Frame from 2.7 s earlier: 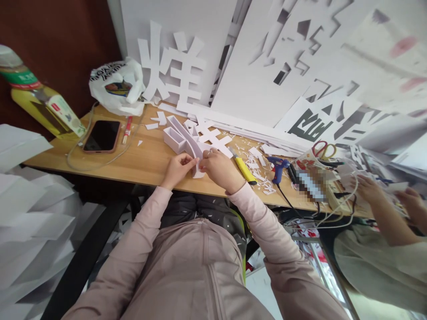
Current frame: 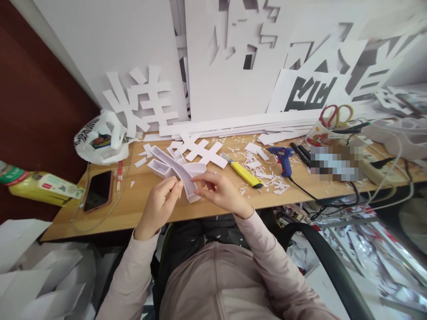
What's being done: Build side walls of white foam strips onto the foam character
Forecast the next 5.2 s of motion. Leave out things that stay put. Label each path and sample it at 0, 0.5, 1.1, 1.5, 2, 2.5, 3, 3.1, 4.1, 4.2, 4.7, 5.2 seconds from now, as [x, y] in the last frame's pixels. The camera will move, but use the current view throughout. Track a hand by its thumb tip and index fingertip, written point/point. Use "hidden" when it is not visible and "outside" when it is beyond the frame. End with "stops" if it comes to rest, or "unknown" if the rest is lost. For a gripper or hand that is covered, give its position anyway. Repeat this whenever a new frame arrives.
left hand: [181, 182]/[177, 199] [194, 190]/[198, 189] [187, 178]/[187, 187] [195, 182]/[198, 202] [238, 186]/[234, 199] [270, 199]/[257, 220] [263, 206]/[261, 196] [239, 196]/[245, 186] [204, 183]/[212, 173] [211, 187]/[232, 180] [241, 175]/[276, 180] [258, 175]/[277, 186]
right hand: [190, 190]/[187, 183] [200, 179]/[203, 182] [195, 173]/[194, 175] [212, 192]/[207, 190] [232, 202]/[238, 191] [270, 206]/[263, 212] [314, 201]/[309, 203] [319, 201]/[318, 204] [213, 218]/[218, 216] [238, 189]/[248, 192] [269, 200]/[273, 207] [282, 183]/[291, 187]

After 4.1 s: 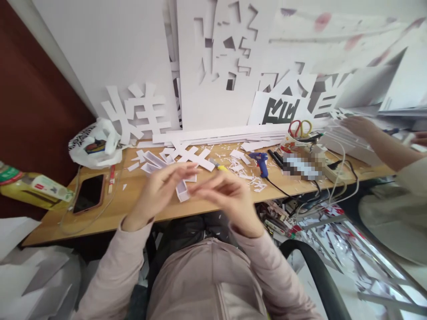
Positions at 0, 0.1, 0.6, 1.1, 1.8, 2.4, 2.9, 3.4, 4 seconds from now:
left hand: [190, 169]/[197, 165] [195, 171]/[213, 172] [219, 165]/[245, 170] [235, 169]/[250, 178] [244, 189]/[243, 193] [267, 181]/[270, 184] [258, 176]/[252, 188] [248, 176]/[244, 194] [250, 182]/[239, 198]
right hand: [195, 190]/[200, 192] [215, 172]/[222, 174] [242, 186]/[244, 190] [254, 176]/[261, 179] [282, 169]/[283, 181] [263, 178]/[261, 173] [271, 186]/[272, 179] [246, 182]/[244, 185] [403, 216]/[394, 230]

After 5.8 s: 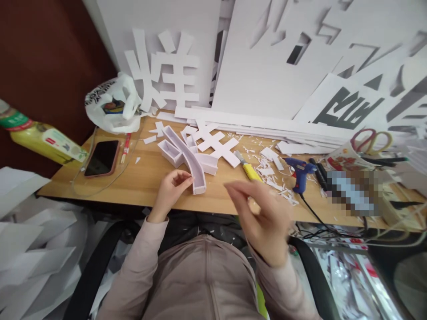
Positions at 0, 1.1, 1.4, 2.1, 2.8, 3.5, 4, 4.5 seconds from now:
white foam character with side walls: [187, 156] [184, 156] [185, 157] [193, 157] [207, 159] [203, 157] [204, 160] [205, 162]
small white foam scrap: hidden hidden hidden hidden hidden [281, 174] [244, 193] [230, 191]
left hand: [194, 178]/[189, 178] [195, 176]/[191, 185] [195, 176]/[191, 185] [204, 176]/[197, 187] [217, 178]/[205, 187] [211, 177]/[202, 187] [211, 177]/[203, 183] [211, 177]/[203, 183]
right hand: [232, 196]/[222, 194] [201, 184]/[196, 191] [200, 184]/[197, 191] [200, 192]/[213, 188] [229, 199]/[233, 192] [277, 175]/[276, 176] [236, 195]/[239, 195] [224, 191]/[224, 193]

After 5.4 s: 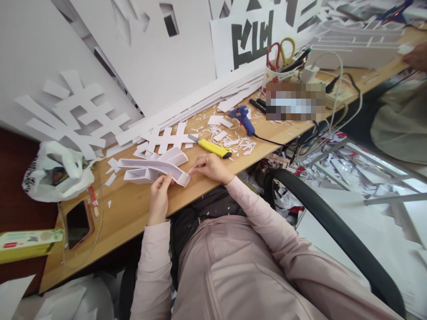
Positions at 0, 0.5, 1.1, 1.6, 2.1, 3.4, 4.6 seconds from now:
white foam character with side walls: [158, 166] [158, 166] [158, 166] [158, 166] [157, 166] [150, 168] [148, 167]
small white foam scrap: [191, 172] [190, 171] [189, 170] [188, 169] [187, 174] hidden [266, 192]
left hand: [172, 174]/[171, 183] [171, 174]/[171, 183] [171, 174]/[171, 183] [171, 174]/[171, 184] [171, 174]/[171, 183] [170, 174]/[173, 184] [180, 178]/[181, 182]
right hand: [188, 173]/[188, 173] [185, 172]/[186, 173] [184, 171]/[186, 173] [183, 170]/[183, 171] [189, 175]/[184, 175] [247, 144]/[247, 148] [271, 194]/[265, 194]

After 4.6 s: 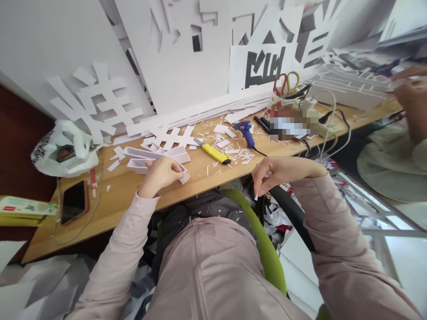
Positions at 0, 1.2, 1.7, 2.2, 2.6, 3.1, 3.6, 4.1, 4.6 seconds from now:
small white foam scrap: [256, 196] [270, 172] [337, 178] hidden hidden hidden hidden hidden hidden
right hand: [260, 198]/[255, 198] [280, 175]/[267, 176] [339, 176]/[341, 179] [266, 149]/[260, 149] [196, 170]/[178, 166] [196, 173]/[179, 166] [187, 181]/[178, 166] stops

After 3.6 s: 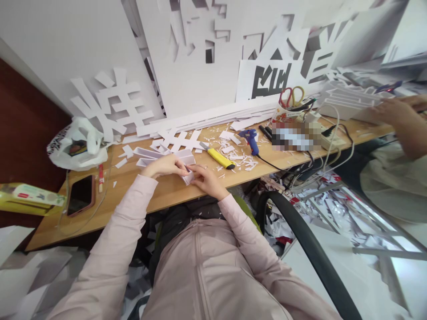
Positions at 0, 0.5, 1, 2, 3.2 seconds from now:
left hand: [188, 175]/[185, 176] [188, 176]/[184, 178] [187, 175]/[184, 178] [188, 173]/[187, 155] [156, 170]/[141, 168]
right hand: [191, 182]/[184, 167] [192, 181]/[184, 167] [191, 180]/[184, 168] [185, 182]/[185, 175] [196, 180]/[195, 168]

